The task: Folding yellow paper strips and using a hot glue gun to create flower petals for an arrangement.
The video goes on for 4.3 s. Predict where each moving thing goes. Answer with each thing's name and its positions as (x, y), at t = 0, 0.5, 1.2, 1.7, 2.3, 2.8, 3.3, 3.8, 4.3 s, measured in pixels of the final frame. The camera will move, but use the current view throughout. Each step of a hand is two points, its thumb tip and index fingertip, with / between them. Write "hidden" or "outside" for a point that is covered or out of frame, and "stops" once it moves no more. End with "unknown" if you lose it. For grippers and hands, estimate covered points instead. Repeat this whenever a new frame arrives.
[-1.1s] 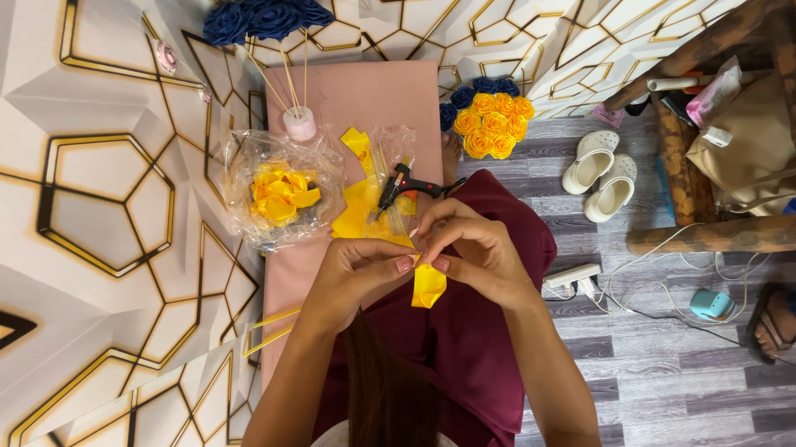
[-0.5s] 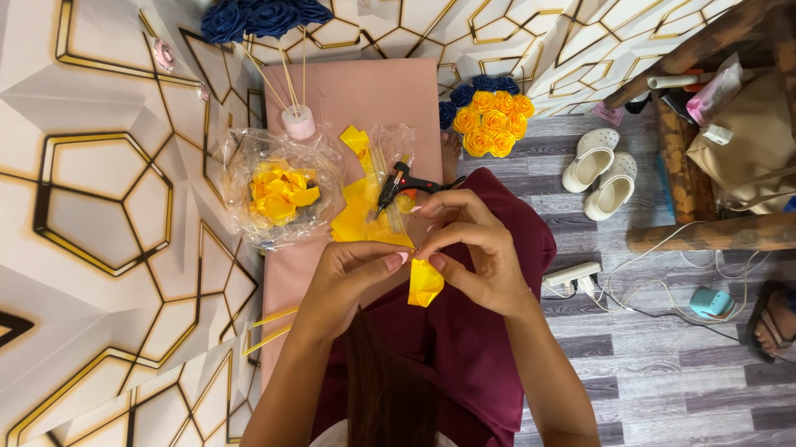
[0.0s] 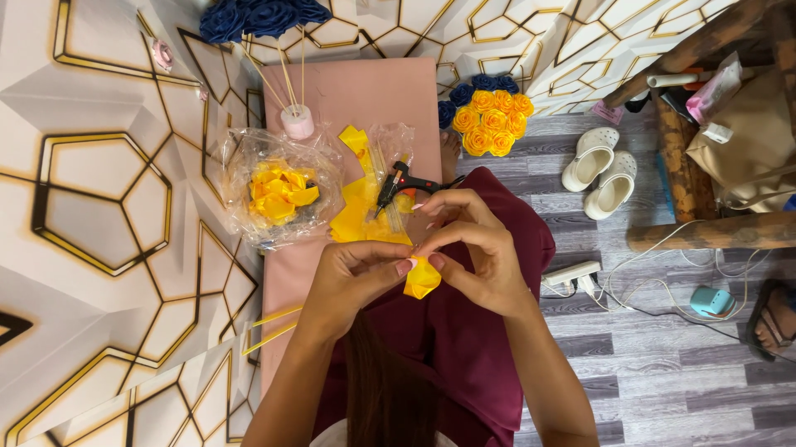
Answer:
folded yellow ribbon petal: (422, 277) (425, 271) (427, 276) (421, 277) (276, 203) hidden hidden hidden hidden
left hand: (409, 267)/(411, 252) (410, 262)/(415, 246) (417, 260)/(421, 253) (420, 265)/(423, 254) (275, 205)/(276, 201) (302, 205)/(305, 205) (304, 203)/(283, 182) (358, 237)/(338, 234) (356, 241)/(356, 254)
right hand: (425, 254)/(417, 251) (426, 245)/(429, 235) (428, 249)/(429, 242) (423, 253)/(421, 247) (544, 269)/(554, 242) (551, 311)/(544, 290) (552, 311)/(545, 290) (516, 304)/(523, 295) (420, 275)/(433, 236)

